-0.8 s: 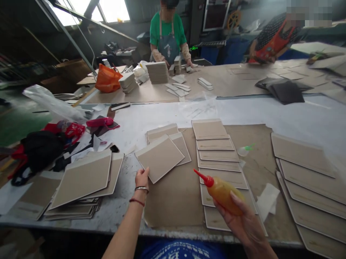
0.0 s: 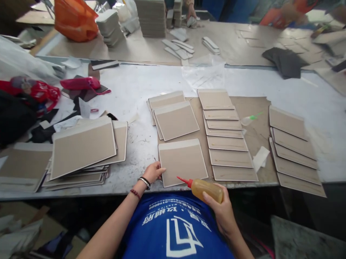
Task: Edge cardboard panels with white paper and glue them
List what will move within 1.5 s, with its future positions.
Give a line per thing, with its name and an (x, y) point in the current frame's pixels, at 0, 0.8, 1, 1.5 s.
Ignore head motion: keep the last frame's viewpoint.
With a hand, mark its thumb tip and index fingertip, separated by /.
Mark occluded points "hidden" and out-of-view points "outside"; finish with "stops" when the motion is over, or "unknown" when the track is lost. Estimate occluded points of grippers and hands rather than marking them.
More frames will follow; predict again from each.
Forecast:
yellow glue bottle with red nozzle: (206, 191) (194, 196) (205, 197) (227, 201)
right hand: (205, 194)/(214, 185) (190, 198)/(202, 191) (202, 199)/(215, 194) (221, 200)/(237, 200)

